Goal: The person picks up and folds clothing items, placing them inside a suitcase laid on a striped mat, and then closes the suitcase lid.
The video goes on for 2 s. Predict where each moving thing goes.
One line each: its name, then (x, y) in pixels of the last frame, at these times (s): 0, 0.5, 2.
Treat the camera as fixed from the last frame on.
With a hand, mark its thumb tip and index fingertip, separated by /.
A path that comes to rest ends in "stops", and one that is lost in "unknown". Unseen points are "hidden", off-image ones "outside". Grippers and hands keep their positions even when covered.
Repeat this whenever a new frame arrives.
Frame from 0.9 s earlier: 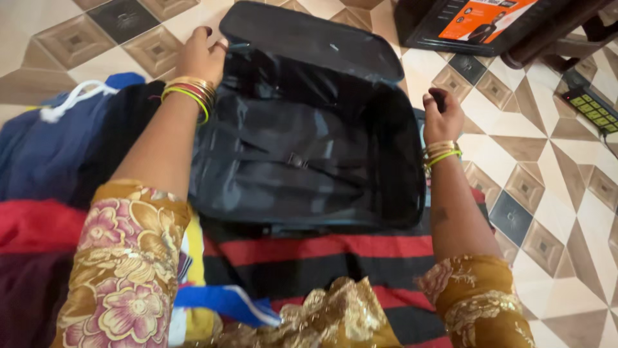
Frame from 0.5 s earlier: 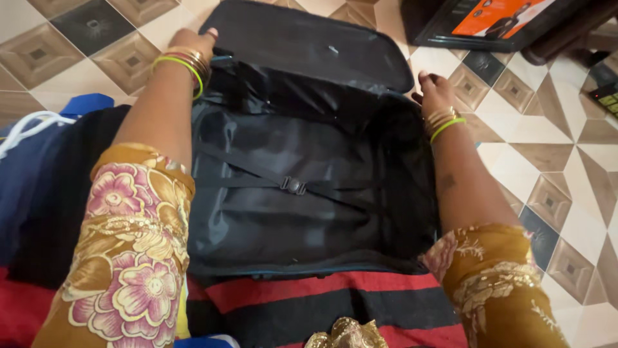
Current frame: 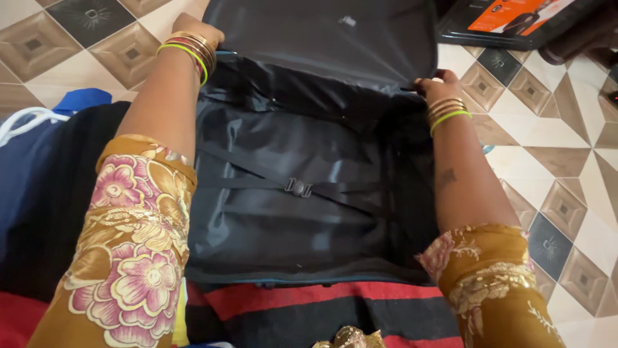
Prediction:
teal suitcase lid with black lining: (323, 39) (374, 37) (309, 157)
left hand: (218, 38)/(206, 37) (211, 27)/outside (222, 203)/(198, 186)
right hand: (420, 82)/(431, 76) (449, 92)/(481, 69) (396, 205)/(407, 192)

